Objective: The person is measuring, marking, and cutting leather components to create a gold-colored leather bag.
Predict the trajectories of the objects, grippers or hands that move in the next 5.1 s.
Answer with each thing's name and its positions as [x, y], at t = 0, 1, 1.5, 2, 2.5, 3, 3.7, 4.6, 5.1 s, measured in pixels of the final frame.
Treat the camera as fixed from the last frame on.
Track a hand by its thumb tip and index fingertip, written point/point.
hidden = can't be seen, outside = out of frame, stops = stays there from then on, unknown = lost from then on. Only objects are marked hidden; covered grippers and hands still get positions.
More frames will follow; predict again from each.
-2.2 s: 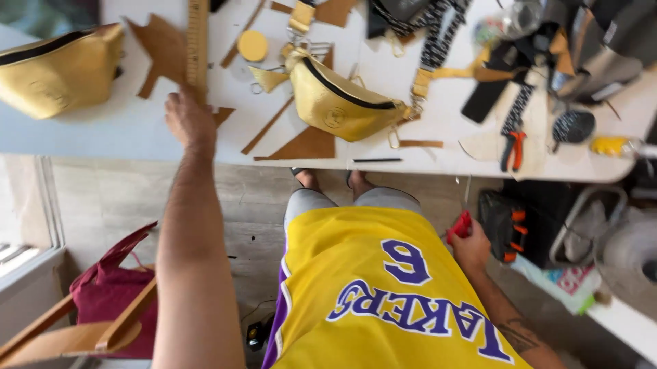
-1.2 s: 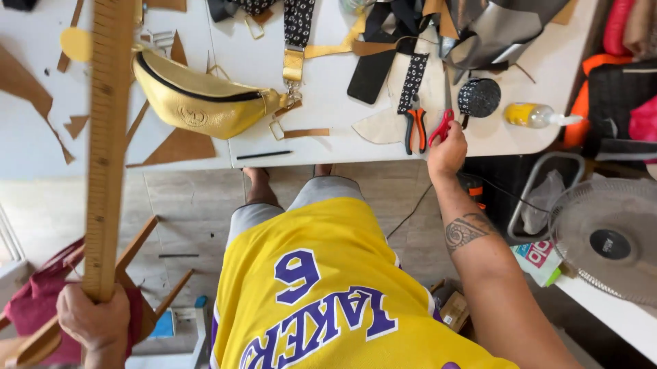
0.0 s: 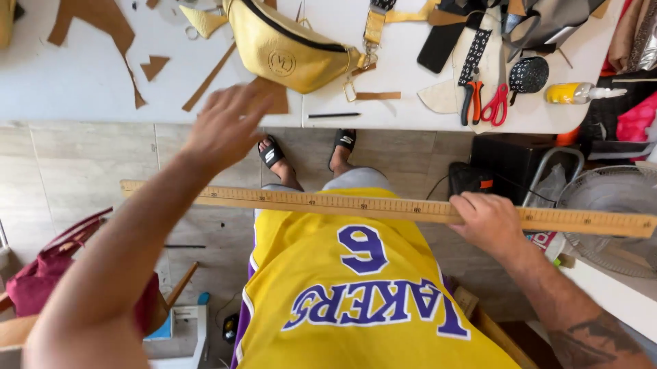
long wooden ruler: [364, 205] [375, 211] [372, 215] [361, 220] [354, 208] [350, 173] [264, 101] [277, 103] [278, 119]
black pen: [335, 115] [346, 114] [302, 18] stops
narrow brown leather strip: [378, 95] [378, 95] [378, 95] [353, 65] [345, 98] [352, 105] [347, 104] stops
short brown leather strip: [363, 70] [363, 70] [363, 70] [352, 51] [362, 56] stops
gold rectangular metal ring: [350, 91] [350, 91] [355, 87] [333, 20] [332, 15] [332, 15] [332, 15] [332, 15] hidden
left hand: [263, 132]/[275, 97] [328, 118]/[330, 118] [333, 80]/[348, 76] [324, 64]/[350, 49] [347, 117]/[357, 100] [341, 105]/[349, 96] [240, 101]/[266, 88] [217, 90]/[220, 83] [214, 132]/[218, 115]
right hand: [448, 223]/[452, 202] [470, 231]/[473, 211] [471, 231]/[476, 215] [460, 235]/[464, 218] [450, 231]/[453, 210] [427, 205]/[436, 190] [373, 160]/[378, 141] [359, 131]/[372, 104] [364, 116]/[364, 96]

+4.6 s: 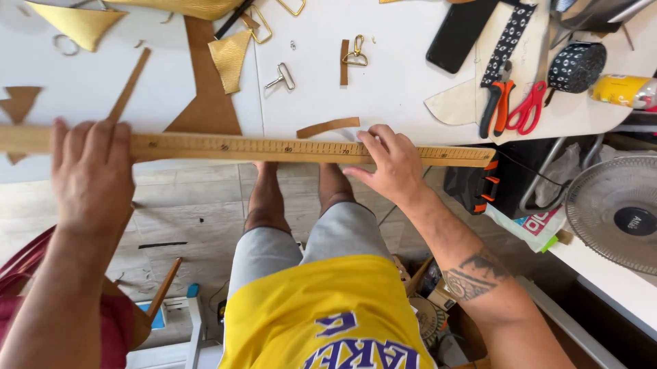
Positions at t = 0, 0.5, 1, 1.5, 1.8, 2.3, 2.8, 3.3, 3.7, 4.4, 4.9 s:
long wooden ruler: [221, 148] [228, 160] [220, 149] [231, 142] [237, 129] [240, 122] [237, 122] [237, 118] [236, 119] [239, 113] [244, 106]
narrow brown leather strip: [328, 126] [328, 126] [328, 126] [328, 126] [329, 124] [328, 116] [329, 114] [328, 111] [328, 104] stops
left hand: [123, 139]/[124, 126] [140, 182]/[140, 160] [199, 162]/[172, 144] [301, 139]/[301, 130] [306, 132]/[312, 122] [306, 123]/[312, 117] [304, 125]/[308, 118] [304, 127]/[301, 115] [304, 128]/[295, 125] [350, 129]/[350, 109] [361, 120]/[357, 91]
right hand: [343, 169]/[360, 136] [350, 139]/[348, 118] [340, 145]/[342, 117] [352, 147]/[356, 121] [355, 147]/[363, 124] [359, 139]/[365, 116] [358, 140]/[364, 120] [354, 134]/[359, 114] [351, 132]/[359, 112] [351, 126]/[365, 104] [365, 120]/[371, 102]

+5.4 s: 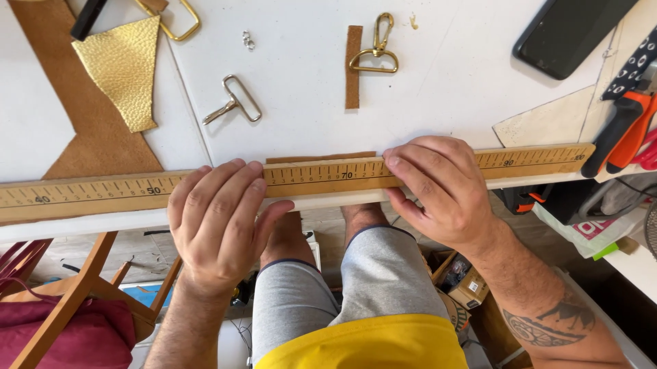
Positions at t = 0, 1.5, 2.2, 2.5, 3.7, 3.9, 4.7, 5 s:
long wooden ruler: [154, 190] [151, 190] [153, 189] [152, 190] [153, 188] [153, 190] [159, 190] [172, 200]
left hand: [289, 203]/[266, 187] [283, 195]/[278, 174] [278, 198]/[265, 186] [276, 199]/[272, 176] [276, 194]/[275, 177] [276, 193]/[276, 177] [283, 198]/[279, 179] [299, 202]/[286, 181]
right hand: [387, 179]/[392, 163] [391, 175]/[374, 152] [394, 174]/[377, 152] [382, 175]/[378, 151] [383, 173]/[383, 157] [378, 181]/[395, 163] [364, 195]/[384, 154] [367, 195]/[381, 156]

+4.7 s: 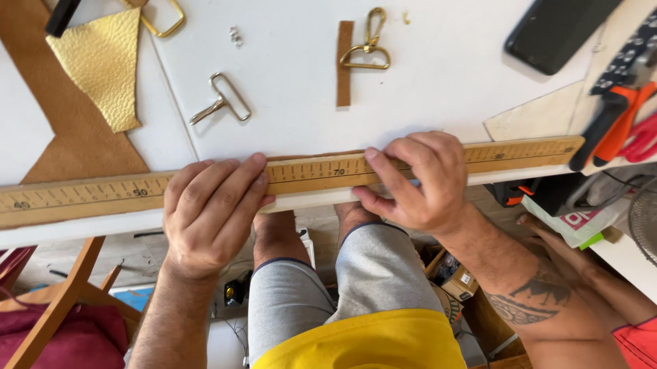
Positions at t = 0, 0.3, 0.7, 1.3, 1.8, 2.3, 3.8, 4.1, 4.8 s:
long wooden ruler: [141, 192] [155, 202] [168, 213] [335, 176] [146, 203] [138, 201] [141, 192] [146, 191] [135, 210]
black pen: [64, 15] [64, 15] [64, 15] [64, 15] [64, 15] [64, 15] [161, 21] [468, 207] [393, 194]
left hand: [271, 197]/[266, 177] [286, 201]/[274, 179] [291, 208]/[277, 184] [338, 232]/[298, 178] [321, 211]/[311, 174] [318, 215]/[312, 180] [305, 205]/[316, 181] [313, 202]/[318, 178] [279, 208]/[270, 178]
right hand: [353, 192]/[372, 151] [356, 192]/[369, 153] [362, 192]/[377, 158] [360, 188]/[376, 156] [372, 175]/[376, 153] [478, 182]/[487, 162] outside/[303, 2] [436, 195]/[422, 176] [340, 200]/[369, 192]

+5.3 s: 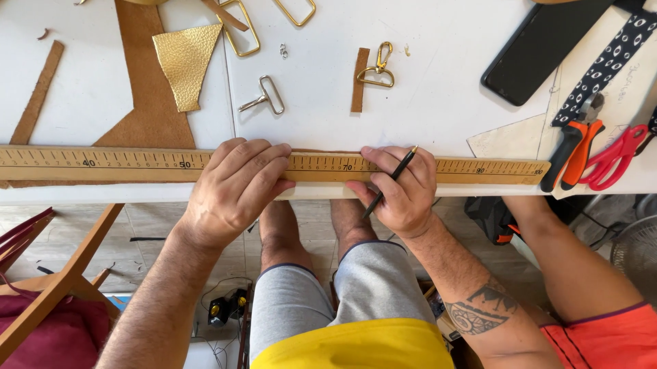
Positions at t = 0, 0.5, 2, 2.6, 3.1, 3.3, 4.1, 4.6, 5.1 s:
black pen: [390, 182] [389, 181] [388, 179] [388, 183] [390, 183] [414, 189] [404, 178] [388, 182] [389, 182]
left hand: [296, 180]/[287, 161] [296, 177]/[290, 161] [342, 196]/[344, 173] [343, 196]/[345, 173] [344, 195]/[345, 173] [344, 195]/[344, 175] [336, 195]/[341, 175] [292, 179]/[284, 151] [286, 177]/[281, 146]
right hand: [347, 183]/[370, 180] [345, 182]/[368, 179] [348, 182]/[365, 174] [350, 183]/[367, 178] [349, 185]/[368, 175] [381, 206]/[388, 172] [374, 185]/[378, 164] [359, 182]/[367, 175] [358, 181]/[368, 175]

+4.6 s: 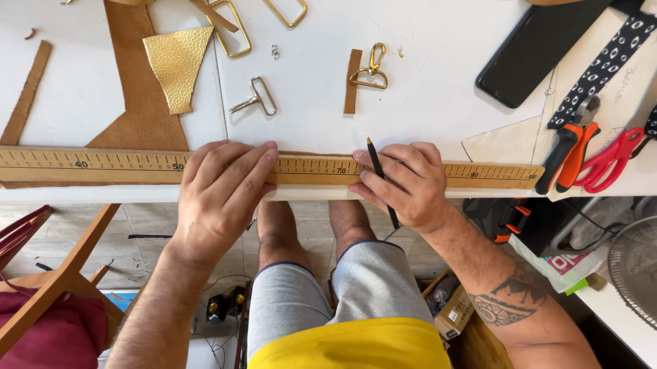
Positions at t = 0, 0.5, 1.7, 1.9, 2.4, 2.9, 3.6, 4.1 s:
black pen: [383, 183] [384, 183] [437, 168] [435, 167] [430, 150] [429, 150] [430, 152] [422, 150]
left hand: [285, 181]/[277, 152] [278, 178]/[274, 147] [345, 204]/[334, 174] [343, 196]/[336, 174] stops
right hand: [353, 184]/[361, 177] [352, 183]/[362, 177] [449, 166]/[401, 149] [409, 164]/[402, 154] [396, 150]/[397, 152] [395, 148]/[395, 152] [394, 150]/[394, 154] [387, 147]/[385, 152]

